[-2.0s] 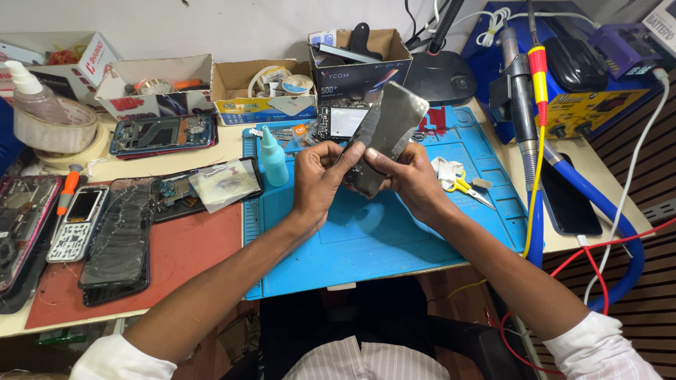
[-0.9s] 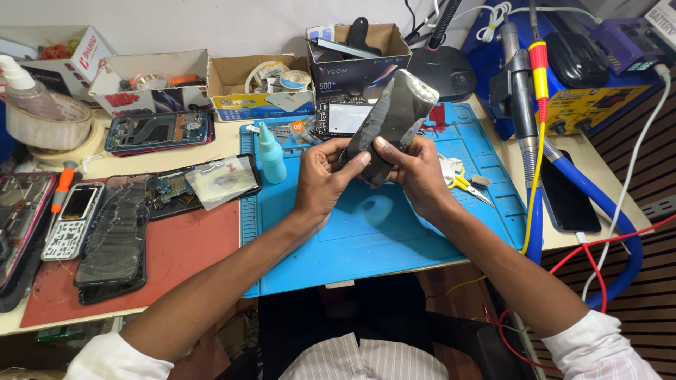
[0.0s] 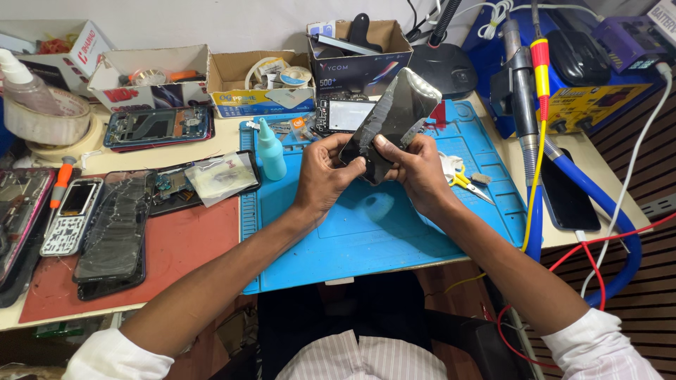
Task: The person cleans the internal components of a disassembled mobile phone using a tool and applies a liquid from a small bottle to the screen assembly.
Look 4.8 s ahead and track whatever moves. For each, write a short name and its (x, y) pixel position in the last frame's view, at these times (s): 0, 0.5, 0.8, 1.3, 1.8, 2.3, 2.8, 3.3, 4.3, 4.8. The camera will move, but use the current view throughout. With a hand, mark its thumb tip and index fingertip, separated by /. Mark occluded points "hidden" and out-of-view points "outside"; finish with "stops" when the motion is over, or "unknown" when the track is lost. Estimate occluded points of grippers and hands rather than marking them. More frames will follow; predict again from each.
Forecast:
left hand: (367, 161)/(368, 144) (364, 148)/(360, 146) (368, 154)/(366, 142) (363, 149)/(360, 147) (363, 151)/(365, 143) (362, 142)/(359, 151) (362, 149)/(363, 145) stops

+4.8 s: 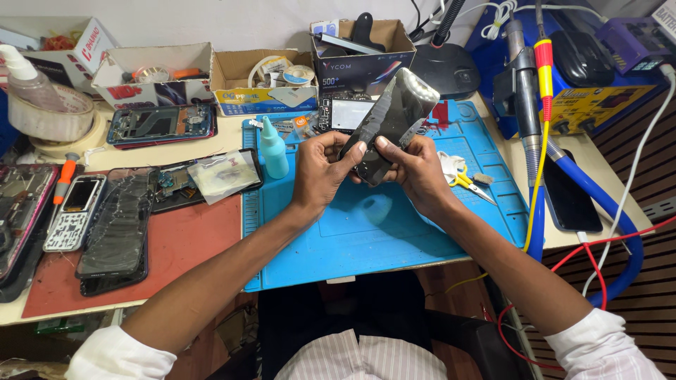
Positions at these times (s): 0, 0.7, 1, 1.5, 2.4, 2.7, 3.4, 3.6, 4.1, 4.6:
left hand: (365, 146)/(363, 151) (366, 146)/(364, 147) (367, 142)/(364, 148) (361, 143)/(361, 147) (359, 147)/(360, 149) (360, 140)/(356, 153) (361, 139)/(358, 151) (359, 131)/(355, 152) (360, 135)/(355, 151) (356, 150)/(366, 123)

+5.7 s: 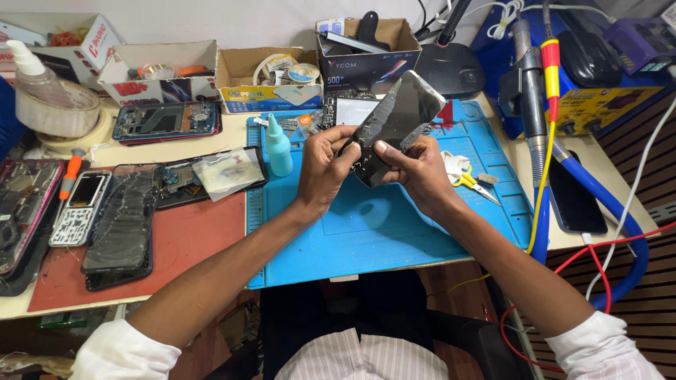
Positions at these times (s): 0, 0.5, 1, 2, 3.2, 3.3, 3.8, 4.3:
left hand: (360, 144)/(370, 132) (361, 134)/(368, 137) (361, 142)/(366, 133) (357, 132)/(359, 147) (355, 141)/(364, 137) (356, 136)/(363, 141) (360, 140)/(368, 133) (358, 133)/(360, 139)
right hand: (381, 145)/(374, 147) (378, 149)/(371, 150) (380, 147)/(372, 150) (371, 155)/(364, 156) (375, 151)/(368, 151) (372, 151)/(367, 151) (377, 147)/(373, 151) (370, 153)/(362, 153)

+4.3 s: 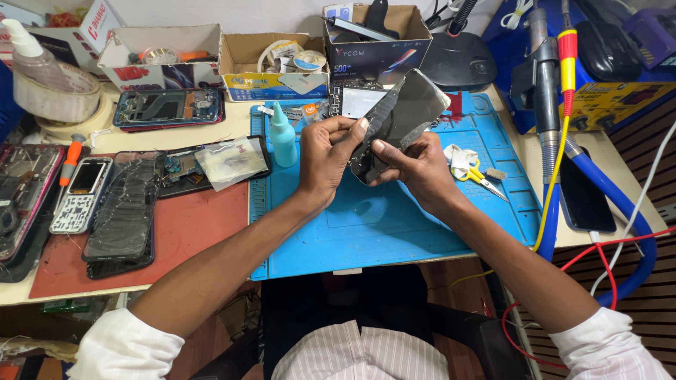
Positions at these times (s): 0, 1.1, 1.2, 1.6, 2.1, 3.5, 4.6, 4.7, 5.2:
left hand: (365, 124)/(368, 131) (372, 129)/(370, 132) (373, 131)/(377, 128) (376, 133)/(377, 127) (372, 129)/(372, 134) (374, 131)/(370, 136) (369, 143)/(378, 129) (371, 139)/(376, 130) (372, 132)/(367, 137)

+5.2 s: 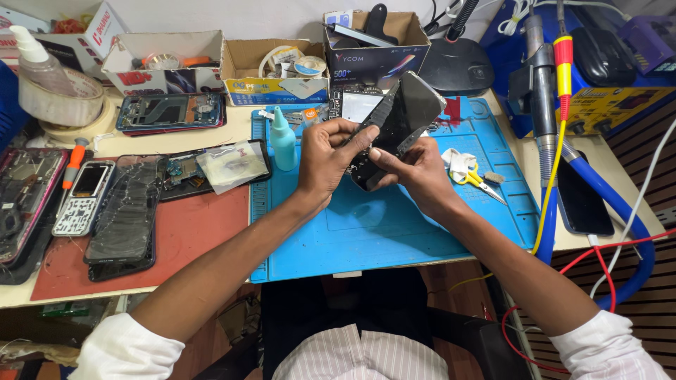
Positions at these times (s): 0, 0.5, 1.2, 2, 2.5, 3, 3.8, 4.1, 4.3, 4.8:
left hand: (373, 133)/(368, 138) (373, 139)/(374, 131) (373, 137)/(375, 135) (368, 126)/(371, 135) (367, 129)/(371, 135) (359, 136)/(373, 133) (357, 127)/(367, 137) (364, 121)/(364, 140) stops

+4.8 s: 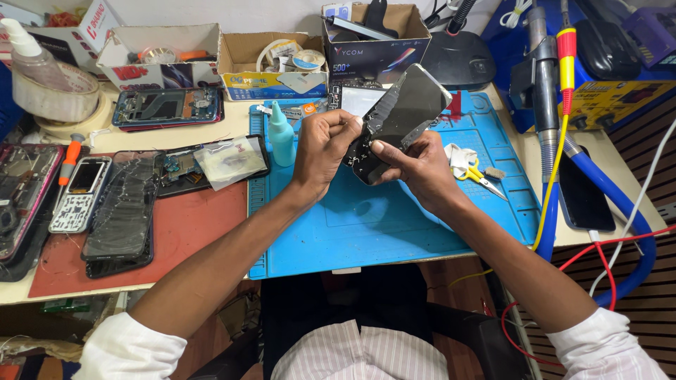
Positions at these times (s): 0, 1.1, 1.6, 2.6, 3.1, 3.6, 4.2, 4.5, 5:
left hand: (362, 121)/(366, 132) (365, 122)/(364, 135) (371, 131)/(371, 134) (375, 131)/(361, 143) (371, 140)/(378, 124) (375, 134)/(372, 134) (374, 130)/(368, 135) (371, 139)/(377, 129) (375, 133)/(370, 135)
right hand: (378, 147)/(373, 145) (371, 154)/(369, 153) (377, 152)/(373, 150) (370, 160)/(365, 156) (381, 148)/(377, 147) (374, 156)/(370, 152) stops

